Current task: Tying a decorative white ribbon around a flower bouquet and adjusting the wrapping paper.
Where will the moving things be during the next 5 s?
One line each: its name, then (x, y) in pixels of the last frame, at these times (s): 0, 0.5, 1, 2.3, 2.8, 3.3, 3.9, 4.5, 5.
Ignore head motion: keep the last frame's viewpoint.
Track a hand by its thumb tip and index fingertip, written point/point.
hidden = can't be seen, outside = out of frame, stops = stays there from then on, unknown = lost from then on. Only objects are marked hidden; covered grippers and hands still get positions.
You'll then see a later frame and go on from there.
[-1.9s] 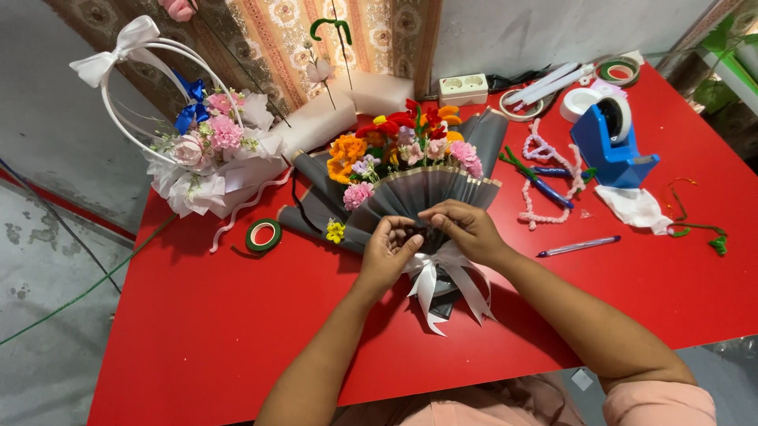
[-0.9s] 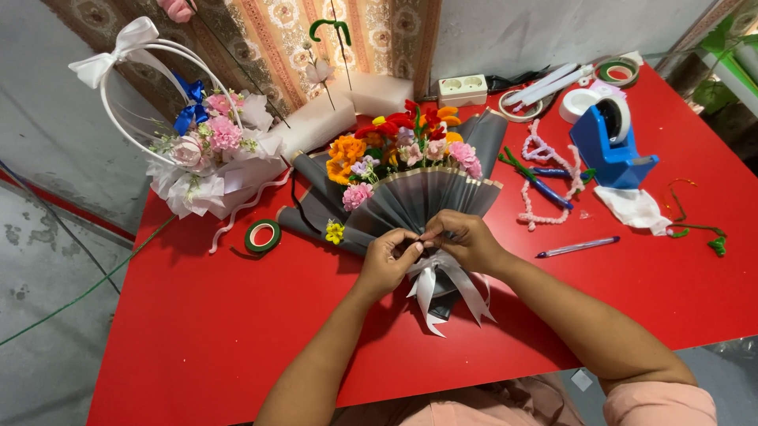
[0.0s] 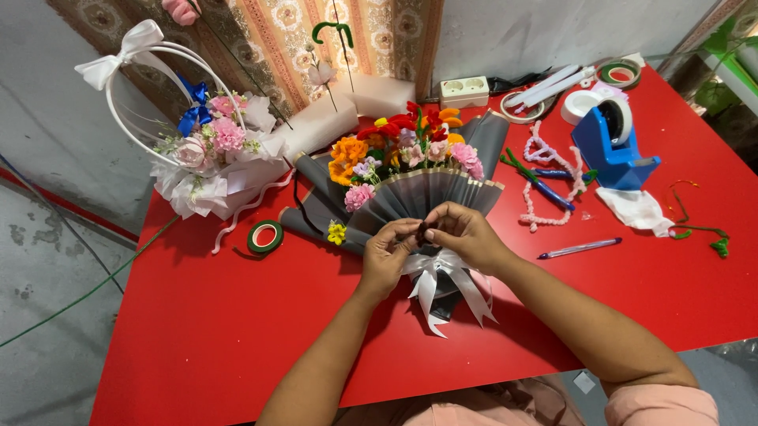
left hand: (417, 234)/(420, 225) (421, 244)/(423, 245) (417, 238)/(419, 238) (414, 237)/(410, 231) (417, 231)/(412, 229) (416, 235)/(409, 236) (416, 233)/(407, 228) stops
right hand: (424, 235)/(423, 221) (423, 247)/(425, 238) (425, 238)/(421, 229) (428, 236)/(421, 241) (422, 235)/(424, 227) (430, 231)/(423, 236) (426, 234)/(423, 227) (426, 235)/(426, 241) (429, 229)/(425, 214)

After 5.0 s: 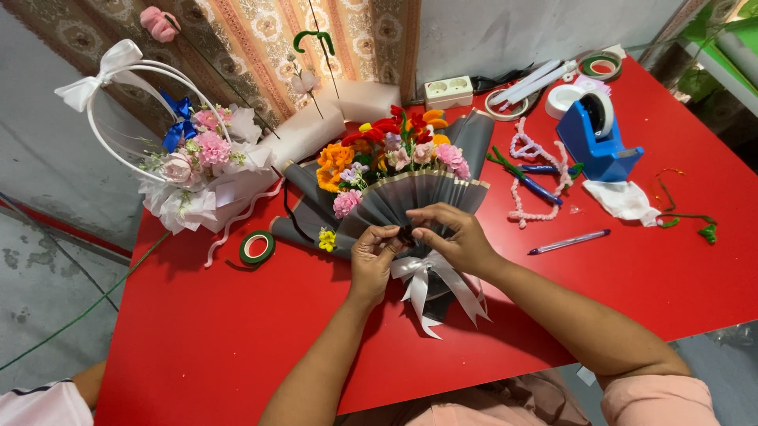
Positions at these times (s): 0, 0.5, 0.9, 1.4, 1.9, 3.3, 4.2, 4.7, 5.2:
left hand: (399, 235)/(399, 231) (404, 242)/(405, 248) (401, 237)/(398, 236) (406, 241)/(406, 240) (408, 240)/(410, 229) (399, 235)/(404, 232) (411, 241)/(412, 229) (407, 243)/(409, 241) (410, 246)/(411, 246)
right hand: (414, 232)/(409, 218) (410, 239)/(412, 237) (413, 233)/(403, 223) (415, 236)/(415, 237) (417, 233)/(420, 235) (417, 234)/(419, 233) (413, 237)/(417, 236) (410, 248)/(412, 241) (411, 247)/(414, 243)

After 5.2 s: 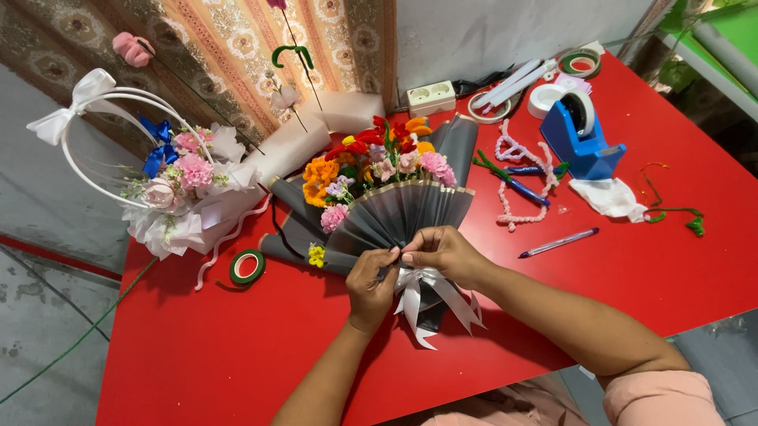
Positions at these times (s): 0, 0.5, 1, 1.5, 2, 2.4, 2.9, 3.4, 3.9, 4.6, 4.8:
left hand: (397, 258)/(398, 258) (398, 255)/(399, 255) (392, 249)/(394, 243) (394, 251)/(397, 245) (390, 250)/(395, 248) (395, 252)/(397, 250) (378, 245)/(390, 230) (390, 247)/(392, 234) (394, 252)/(389, 233) (390, 251)/(395, 240) (392, 252)/(396, 244)
right hand: (398, 259)/(401, 255) (401, 259)/(404, 255) (407, 243)/(407, 243) (403, 248)/(402, 248) (402, 254)/(400, 256) (400, 255)/(398, 258) (399, 244)/(396, 245) (402, 248)/(405, 254) (400, 249)/(409, 254) stops

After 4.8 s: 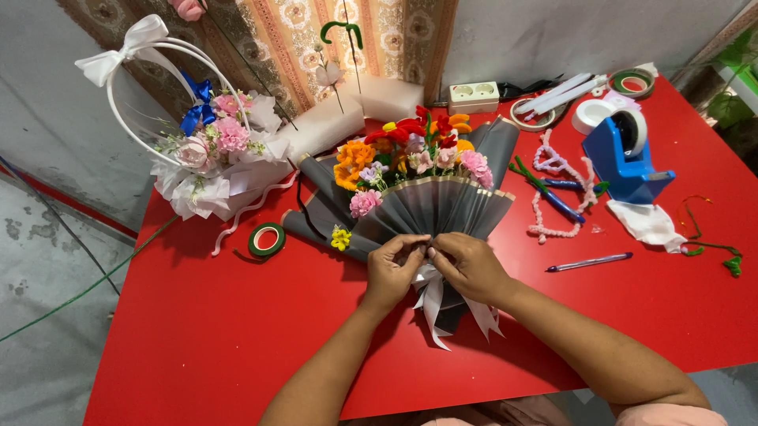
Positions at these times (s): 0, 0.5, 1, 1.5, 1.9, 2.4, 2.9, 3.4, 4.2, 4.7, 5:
right hand: (432, 250)/(439, 261) (431, 252)/(432, 261) (433, 247)/(435, 248) (436, 255)/(429, 259) (432, 244)/(428, 237) (428, 248)/(427, 246) (431, 245)/(427, 248) (428, 247)/(430, 239) (435, 250)/(435, 259) (440, 240)/(437, 248) (429, 247)/(428, 235)

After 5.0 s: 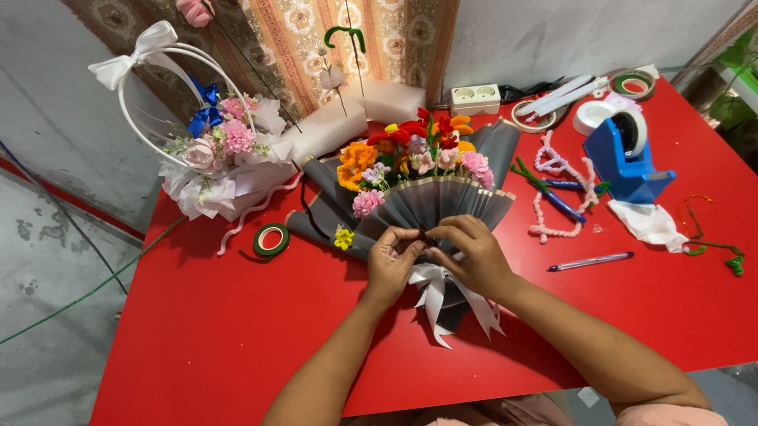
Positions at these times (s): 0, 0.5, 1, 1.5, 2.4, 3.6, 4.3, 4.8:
small dark brown pipe cleaner piece: (426, 239) (427, 239) (426, 237) (422, 244) (429, 240) (300, 239) (237, 260) (237, 260)
left hand: (422, 241)/(418, 232) (425, 240)/(425, 233) (422, 239)/(425, 231) (418, 238)/(422, 236) (421, 238)/(423, 229) (296, 244)/(294, 238) (214, 266)/(216, 249) (344, 295)/(333, 262)
right hand: (430, 245)/(429, 233) (436, 244)/(430, 243) (432, 244)/(429, 240) (425, 252)/(416, 238) (425, 251)/(426, 226) (545, 183)/(548, 148) (512, 194)/(521, 177) (515, 191)/(513, 169)

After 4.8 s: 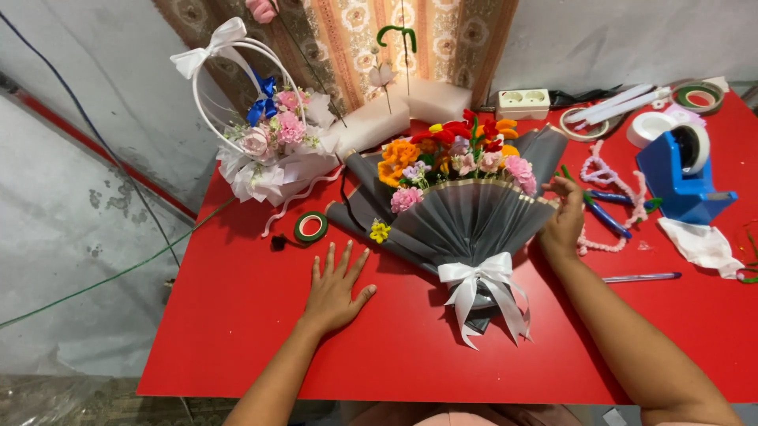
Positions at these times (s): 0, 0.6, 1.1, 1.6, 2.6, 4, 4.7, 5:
flower bouquet in grey wrapping with white bow: (462, 207) (462, 207) (462, 207) (462, 207) (442, 216) (464, 107) stops
left hand: (377, 284)/(368, 252) (382, 275)/(373, 247) (430, 300)/(430, 287) (432, 302)/(440, 278) (441, 246)/(443, 226) (442, 202)/(438, 189) (435, 193)/(431, 187) (430, 208)/(429, 201)
right hand: (557, 198)/(557, 176) (545, 206)/(559, 192) (520, 264)/(513, 289) (510, 238)/(497, 263) (499, 314)/(488, 301) (463, 183)/(456, 178) (455, 174)/(453, 169) (455, 182)/(454, 172)

